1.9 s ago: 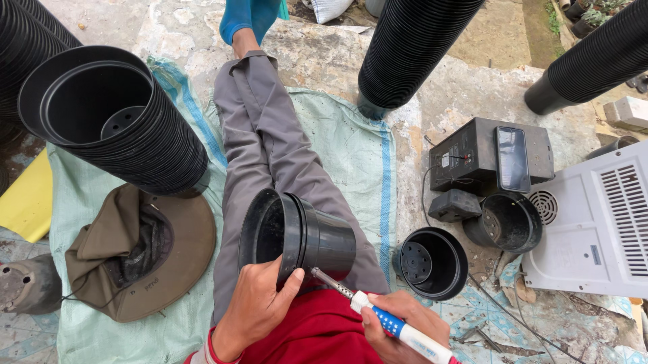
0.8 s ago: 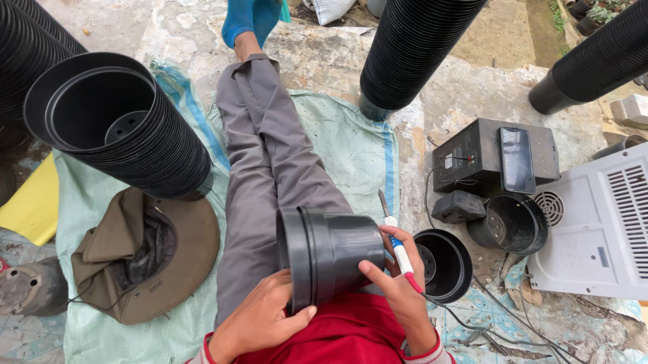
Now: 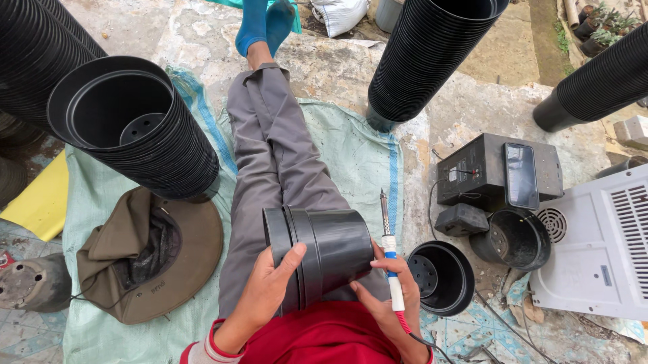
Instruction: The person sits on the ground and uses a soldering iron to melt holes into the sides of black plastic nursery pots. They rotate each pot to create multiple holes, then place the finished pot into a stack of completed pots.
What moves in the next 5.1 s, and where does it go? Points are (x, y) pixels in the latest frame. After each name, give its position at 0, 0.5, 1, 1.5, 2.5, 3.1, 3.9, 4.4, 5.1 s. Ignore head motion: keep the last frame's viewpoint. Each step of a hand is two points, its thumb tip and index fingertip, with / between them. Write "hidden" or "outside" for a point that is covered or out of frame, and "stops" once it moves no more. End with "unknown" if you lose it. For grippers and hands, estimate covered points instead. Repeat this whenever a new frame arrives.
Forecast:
white and blue soldering iron: (391, 263) (448, 288) (452, 315) (428, 314) (407, 309) (482, 321) (399, 256) (395, 263) (472, 315)
nested black plastic pots: (318, 255) (322, 256) (322, 257) (322, 256) (323, 258) (331, 258) (333, 267) (328, 259) (332, 266)
left hand: (299, 248)/(316, 246) (312, 267)/(316, 271) (315, 269)/(318, 270) (315, 269)/(321, 269) (316, 284)/(321, 286) (324, 291)/(326, 283) (275, 237)/(309, 237) (299, 253)/(314, 247) (321, 272)/(323, 272)
right hand: (354, 286)/(374, 263) (444, 311)/(443, 270) (431, 301)/(434, 291) (415, 302)/(413, 295) (382, 303)/(391, 293) (470, 302)/(462, 289) (367, 271)/(383, 245) (366, 281)/(381, 259) (474, 304)/(463, 295)

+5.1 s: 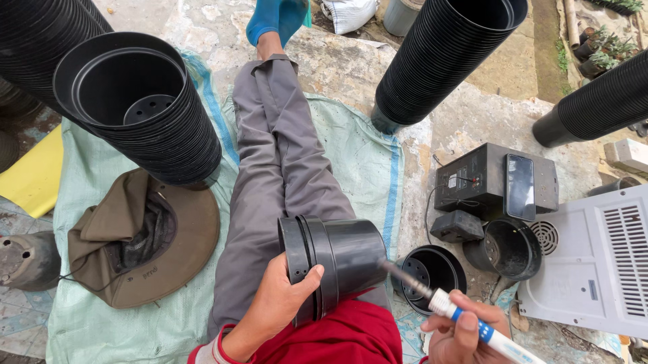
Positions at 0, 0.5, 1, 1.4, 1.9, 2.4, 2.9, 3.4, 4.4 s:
white and blue soldering iron: (468, 321) (435, 311) (428, 307) (415, 310) (414, 321) (489, 314) (475, 293) (486, 304) (441, 294)
nested black plastic pots: (332, 263) (334, 263) (334, 263) (334, 263) (337, 264) (338, 235) (140, 171) (48, 99) (350, 235)
black plastic nursery pot: (431, 277) (431, 277) (431, 277) (431, 277) (431, 277) (431, 277) (431, 277) (431, 277) (414, 238)
left hand: (321, 268)/(322, 268) (323, 270)/(327, 265) (325, 272)/(327, 269) (326, 278)/(330, 267) (340, 305)/(341, 279) (312, 293)/(315, 277) (209, 222)/(198, 214) (143, 179)/(125, 173) (349, 294)/(344, 277)
right hand: (471, 309)/(459, 300) (425, 296)/(416, 296) (419, 291)/(411, 292) (395, 295)/(397, 292) (401, 310)/(402, 303) (515, 304)/(500, 300) (479, 279)/(475, 280) (482, 288)/(485, 284) (405, 277)/(435, 280)

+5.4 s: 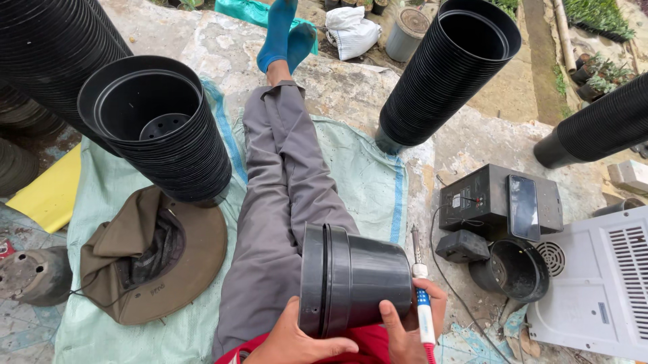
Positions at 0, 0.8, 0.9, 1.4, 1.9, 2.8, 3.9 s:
white and blue soldering iron: (422, 296) (411, 298) (407, 298) (459, 336) (458, 358) (430, 347) (474, 350)
black plastic nursery pot: (360, 281) (351, 283) (348, 283) (348, 286) (346, 275) (347, 275) (353, 269)
left hand: (349, 343)/(345, 297) (337, 320)/(339, 299) (330, 312)/(334, 294) (326, 304)/(327, 299) (327, 292)/(329, 285) (331, 296)/(334, 290) (334, 296)/(336, 291)
right hand: (383, 300)/(415, 279) (369, 304)/(402, 281) (365, 306)/(398, 281) (446, 330)/(451, 313) (444, 340)/(447, 335) (415, 330)/(417, 328) (450, 322)/(449, 312)

